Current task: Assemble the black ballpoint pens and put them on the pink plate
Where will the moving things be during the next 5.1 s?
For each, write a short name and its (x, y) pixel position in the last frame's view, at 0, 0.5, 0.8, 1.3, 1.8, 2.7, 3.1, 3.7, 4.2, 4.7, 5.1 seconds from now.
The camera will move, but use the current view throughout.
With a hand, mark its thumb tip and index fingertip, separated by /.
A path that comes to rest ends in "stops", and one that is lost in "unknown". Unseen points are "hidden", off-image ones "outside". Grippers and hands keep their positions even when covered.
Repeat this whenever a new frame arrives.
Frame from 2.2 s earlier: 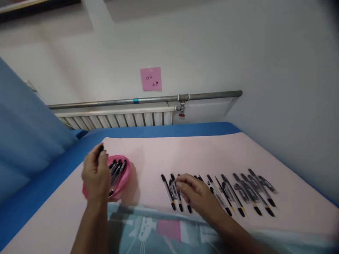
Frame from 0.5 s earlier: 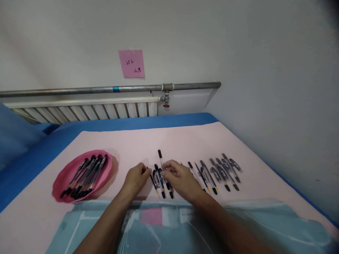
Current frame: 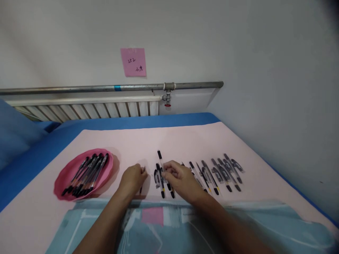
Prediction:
clear pen barrel with black grip: (163, 167) (155, 181) (151, 183) (151, 183) (152, 183) (164, 165) (164, 165) (164, 166) (153, 183) stops
thin black ink refill: (142, 179) (135, 164) (129, 159) (129, 160) (133, 162) hidden hidden hidden hidden hidden hidden
left hand: (145, 172)/(144, 175) (133, 158)/(134, 155) (124, 154)/(125, 151) (126, 154)/(125, 151) (129, 155)/(129, 154) (149, 172)/(148, 174) (156, 187)/(160, 189) (154, 186)/(156, 189) (137, 158)/(137, 156) (141, 158)/(141, 157) (144, 160)/(144, 158)
right hand: (164, 173)/(163, 171) (158, 186)/(156, 186) (158, 189)/(154, 190) (158, 190)/(154, 190) (158, 189)/(159, 192) (166, 171)/(163, 170) (167, 171)/(164, 170) (166, 171)/(163, 171) (156, 187)/(154, 187) stops

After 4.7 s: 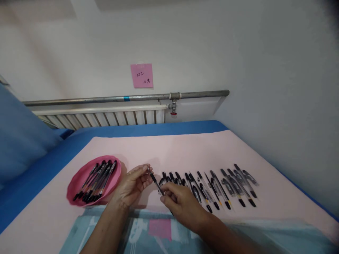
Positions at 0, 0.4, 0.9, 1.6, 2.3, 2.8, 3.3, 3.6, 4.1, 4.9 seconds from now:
clear pen barrel with black grip: (161, 191) (162, 190) (163, 189) (162, 189) (163, 190) (162, 191) (162, 190) (163, 192) (178, 172) (161, 192)
small silver pen tip: (149, 170) (152, 169) (153, 168) (152, 167) (151, 167) (151, 168) (157, 162) (161, 158) (168, 151) hidden
clear pen cap with black clip: hidden hidden hidden hidden hidden hidden hidden hidden (161, 186) (143, 167)
left hand: (148, 167)/(148, 165) (152, 169)/(152, 166) (154, 169)/(155, 168) (151, 165)/(156, 166) (150, 164)/(156, 166) (152, 165)/(156, 168) (152, 165)/(156, 169) (153, 168)/(151, 170) (161, 174)/(161, 178) (142, 164)/(141, 165)
right hand: (163, 197)/(160, 197) (164, 195)/(162, 196) (164, 193)/(163, 195) (163, 193)/(163, 196) (164, 193)/(162, 196) (165, 194)/(163, 197) (165, 194)/(163, 197) (165, 195)/(164, 197) (178, 172)/(175, 173) (163, 196)/(161, 197)

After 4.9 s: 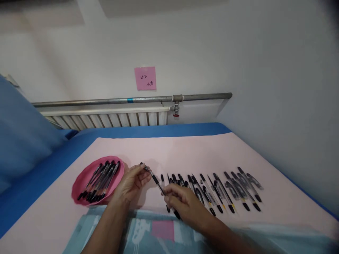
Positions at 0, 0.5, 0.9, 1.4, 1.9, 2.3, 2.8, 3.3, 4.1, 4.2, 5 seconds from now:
clear pen barrel with black grip: (164, 193) (165, 192) (166, 191) (163, 189) (98, 180) (101, 180) hidden hidden hidden hidden hidden
clear pen cap with black clip: (146, 168) (150, 170) (156, 174) (155, 172) hidden hidden hidden hidden hidden hidden hidden
clear pen barrel with black grip: (165, 194) (165, 194) (165, 194) (165, 194) (165, 194) (165, 194) (165, 198) (158, 186) (158, 195) (157, 193) (166, 186)
thin black ink refill: hidden hidden hidden hidden (172, 192) (172, 192) (172, 192) (166, 188) (179, 173) (180, 174) (196, 166)
left hand: (145, 166)/(144, 166) (150, 168)/(149, 167) (158, 173)/(156, 173) (158, 170)/(157, 173) (105, 163)/(102, 161) (155, 179)/(157, 180) (166, 183)/(166, 186) (168, 189)/(166, 191) (159, 181)/(155, 184) (154, 181)/(148, 186) (167, 185)/(168, 185)
right hand: (166, 197)/(164, 198) (167, 197)/(165, 200) (169, 195)/(166, 196) (166, 193)/(165, 194) (173, 182)/(170, 182) (177, 180)/(175, 183) (178, 181)/(175, 184) (178, 180)/(175, 183) (178, 177)/(179, 184) (179, 177)/(181, 184) (193, 166)/(192, 171)

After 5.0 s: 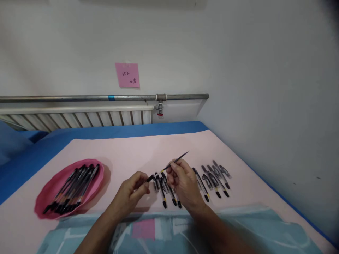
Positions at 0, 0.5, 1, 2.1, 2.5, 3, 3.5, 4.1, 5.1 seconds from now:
clear pen barrel with black grip: (142, 185) (143, 186) (123, 179) (132, 180) (131, 183) (129, 184) stops
small silver pen tip: (144, 185) (144, 185) (144, 185) (147, 168) (147, 173) (145, 175) hidden hidden hidden
left hand: (148, 183)/(149, 183) (150, 184)/(150, 186) (130, 167)/(132, 170) (141, 175)/(141, 181) (142, 178)/(142, 184) (141, 178)/(140, 185) (141, 177)/(140, 184) (141, 181)/(146, 171) (141, 181)/(145, 168)
right hand: (172, 162)/(172, 167) (166, 168)/(165, 173) (154, 178)/(151, 182) (152, 169)/(148, 168) (150, 172)/(149, 171) (146, 174)/(148, 175) (146, 171)/(147, 174) (146, 170)/(145, 171) (145, 172)/(143, 172)

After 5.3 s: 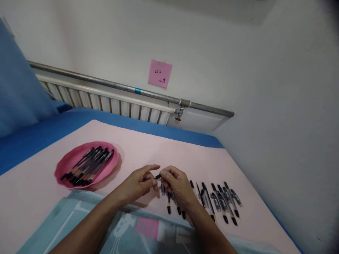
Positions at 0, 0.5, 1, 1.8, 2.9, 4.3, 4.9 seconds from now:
clear pen barrel with black grip: (150, 181) (150, 179) (145, 173) (143, 173) (150, 179) hidden hidden
clear pen cap with black clip: (163, 189) (163, 189) (163, 189) (160, 175) (167, 167) hidden hidden
left hand: (159, 180)/(161, 167) (154, 178)/(159, 162) (150, 174)/(153, 160) (148, 172)/(152, 162) (153, 180)/(152, 187) unknown
right hand: (162, 171)/(161, 174) (162, 169)/(161, 174) (166, 166)/(164, 173) (160, 178)/(156, 172) (167, 167)/(167, 168) (175, 164)/(173, 163) (180, 170)/(176, 171)

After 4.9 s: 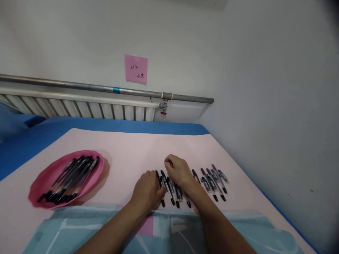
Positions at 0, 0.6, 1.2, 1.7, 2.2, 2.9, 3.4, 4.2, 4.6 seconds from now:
clear pen barrel with black grip: (160, 189) (140, 178) (131, 174) (135, 174) (141, 178) (140, 179) stops
thin black ink refill: hidden (160, 189) (164, 173) (169, 159) stops
left hand: (162, 185)/(156, 180) (140, 178)/(139, 180) (133, 174)/(132, 176) (142, 174)/(145, 174) (147, 173)/(153, 174) (148, 174)/(152, 177) (144, 172)/(150, 179) (145, 174)/(151, 183) (143, 173)/(150, 182)
right hand: (168, 162)/(164, 165) (159, 172)/(160, 174) (147, 182)/(144, 180) (176, 149)/(178, 146) (178, 149)/(181, 147) (176, 150)/(179, 149) (177, 151)/(179, 151) stops

